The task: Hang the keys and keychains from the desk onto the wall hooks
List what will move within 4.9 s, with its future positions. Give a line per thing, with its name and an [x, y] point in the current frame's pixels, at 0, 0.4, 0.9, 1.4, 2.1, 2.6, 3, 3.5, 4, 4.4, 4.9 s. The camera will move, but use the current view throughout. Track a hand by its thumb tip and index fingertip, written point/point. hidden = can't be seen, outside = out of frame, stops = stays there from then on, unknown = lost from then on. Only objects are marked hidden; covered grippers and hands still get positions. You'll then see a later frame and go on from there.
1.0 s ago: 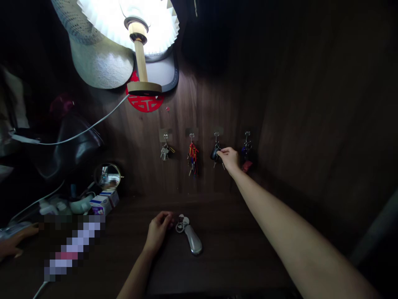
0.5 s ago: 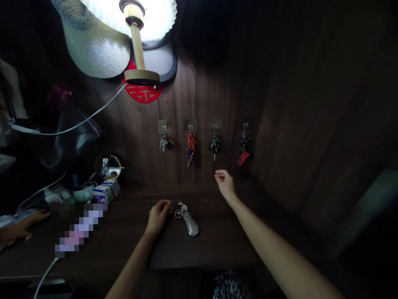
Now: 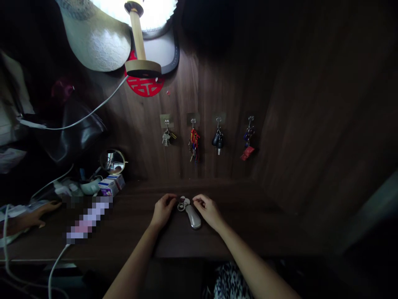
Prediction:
silver oblong fob keychain: [192, 215] [190, 214] [190, 208] [184, 204] [200, 186] [216, 155] [218, 142] stops
left hand: [175, 199]/[177, 198] [175, 204]/[176, 205] [178, 205]/[181, 203] [180, 204]/[182, 207] [177, 200]/[179, 199] [178, 201]/[180, 200] [178, 200]/[180, 200] [177, 200]/[180, 201] [177, 202]/[180, 203] [187, 217]/[190, 220] [131, 236]/[140, 191]
right hand: [195, 202]/[192, 202] [187, 220]/[184, 203] [194, 212]/[186, 202] [188, 204]/[183, 201] [203, 170]/[201, 175] [219, 138]/[219, 143] [222, 127]/[220, 129] [223, 132]/[221, 130] [217, 188]/[215, 189] [211, 218]/[208, 220] [236, 212]/[223, 178]

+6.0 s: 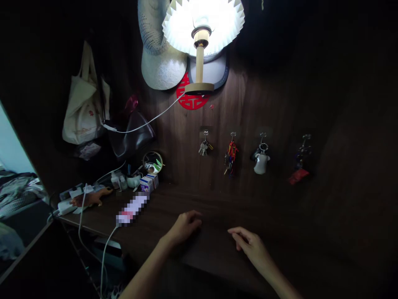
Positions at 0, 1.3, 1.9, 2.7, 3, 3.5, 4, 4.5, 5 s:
metal keys with yellow tag: [205, 147] [206, 144] [205, 134] [193, 180] [187, 198] stops
key bunch with red cord: [231, 155] [231, 155] [231, 155] [231, 155] [231, 155] [232, 158] [237, 147] [207, 202] hidden
left hand: [200, 221]/[202, 215] [212, 147]/[210, 147] [213, 140]/[210, 140] [178, 201]/[180, 194] [191, 191]/[190, 180] [239, 149]/[235, 153] [241, 143]/[239, 147] [207, 191]/[204, 193] [279, 154]/[262, 151]
right hand: [232, 233]/[227, 234] [222, 152]/[215, 143] [215, 141]/[208, 134] [225, 155]/[217, 147] [244, 159]/[239, 153] [242, 158]/[233, 153] [247, 142]/[237, 137] [281, 156]/[270, 145] [270, 167]/[262, 155]

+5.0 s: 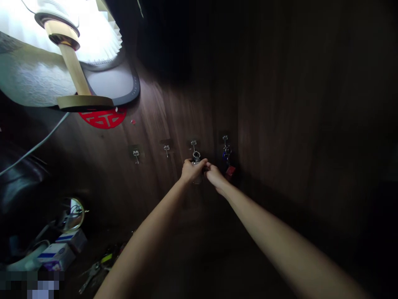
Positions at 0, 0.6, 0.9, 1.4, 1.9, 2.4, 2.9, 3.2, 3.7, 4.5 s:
silver oblong fob keychain: [197, 172] [199, 173] [199, 165] [185, 199] [154, 261] stops
black car key bunch: [197, 163] [203, 162] [205, 159] [197, 186] [156, 237] stops
dark keys with red rectangular tag: [230, 166] [230, 166] [230, 166] [230, 166] [230, 166] [230, 169] [230, 175] [231, 167] [207, 196] [174, 269]
blue round fob keychain: hidden hidden hidden hidden [225, 156] [230, 159] [236, 163] [228, 171] [214, 186] hidden
left hand: [207, 160]/[196, 160] [206, 162]/[204, 163] [205, 151]/[205, 155] [198, 184]/[197, 189] [167, 216]/[166, 209] [236, 152]/[229, 151] [235, 153]/[235, 155] [238, 150]/[237, 154] [217, 180]/[215, 184] outside
right hand: [205, 175]/[197, 163] [206, 154]/[195, 146] [204, 150]/[195, 146] [207, 151]/[195, 148] [240, 165]/[236, 154] [230, 158]/[224, 155] [236, 147]/[227, 137] [236, 149]/[227, 142] [239, 164]/[228, 151] [201, 264]/[195, 258]

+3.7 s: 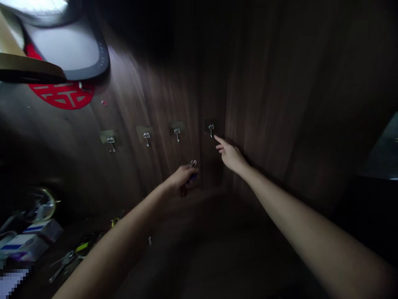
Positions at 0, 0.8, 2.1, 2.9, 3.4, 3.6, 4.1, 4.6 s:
dark keys with red rectangular tag: [186, 185] [149, 255] [149, 255] [149, 255] [149, 255] [149, 255] [157, 251] [158, 250]
blue round fob keychain: [193, 176] hidden hidden hidden hidden hidden [126, 262] [126, 262]
left hand: [197, 170]/[195, 174] outside outside [38, 291]/[53, 279] [54, 293]/[67, 285] [53, 294]/[67, 285] [52, 296]/[67, 286] [51, 297]/[65, 288]
right hand: [222, 154]/[212, 140] [174, 251]/[169, 245] [164, 220]/[151, 279] [153, 239]/[157, 240] [162, 230]/[155, 224] [161, 233]/[153, 232] [177, 236]/[168, 231] [162, 243]/[155, 244]

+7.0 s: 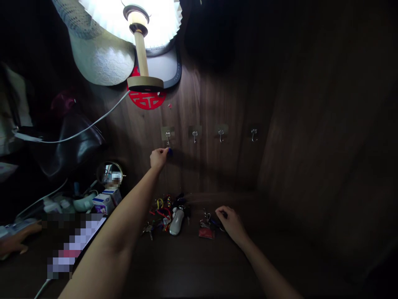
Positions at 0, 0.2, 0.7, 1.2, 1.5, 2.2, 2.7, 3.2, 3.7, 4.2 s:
dark keys with red rectangular tag: [208, 228] [208, 228] [208, 228] [208, 228] [208, 229] [212, 239] [215, 236] [213, 239] [211, 243] [211, 243]
small red charm keychain: hidden hidden hidden hidden hidden [203, 226] [195, 232] [196, 226] [199, 229] hidden
left hand: [167, 149]/[167, 152] [167, 160]/[168, 162] [180, 205]/[182, 208] [198, 232]/[201, 228] [203, 238]/[204, 233] [195, 234]/[204, 229] [185, 228]/[188, 231] [193, 228]/[193, 233] [195, 229]/[198, 220] [196, 230]/[200, 229]
right hand: [218, 211]/[215, 214] [217, 211]/[215, 214] [217, 213]/[215, 216] [216, 216]/[213, 218] [211, 223]/[204, 219] [219, 221]/[211, 220] [228, 220]/[218, 219] [215, 222]/[211, 219] [208, 228]/[205, 227] [201, 228]/[198, 230]

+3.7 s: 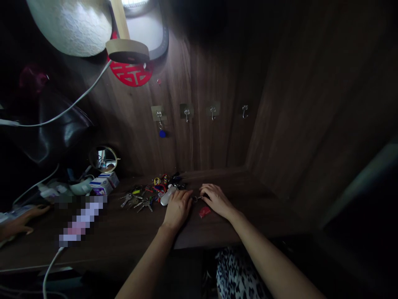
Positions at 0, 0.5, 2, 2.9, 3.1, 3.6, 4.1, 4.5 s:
dark keys with red rectangular tag: [205, 208] [205, 208] [205, 208] [205, 208] [205, 208] [205, 208] [212, 197] [213, 193]
small red charm keychain: [194, 199] hidden [160, 140] [164, 147] stops
left hand: [191, 199]/[193, 192] [192, 199]/[195, 198] [162, 132]/[160, 136] [163, 134]/[161, 135] [164, 143]/[161, 143] [179, 178]/[178, 177] [197, 203]/[202, 199] [195, 203]/[196, 205]
right hand: [202, 197]/[199, 197] [196, 197]/[194, 199] [209, 186]/[206, 188] [210, 185]/[206, 188] [210, 186]/[206, 187] [210, 185]/[207, 187] [223, 182]/[219, 182] [223, 183]/[219, 183]

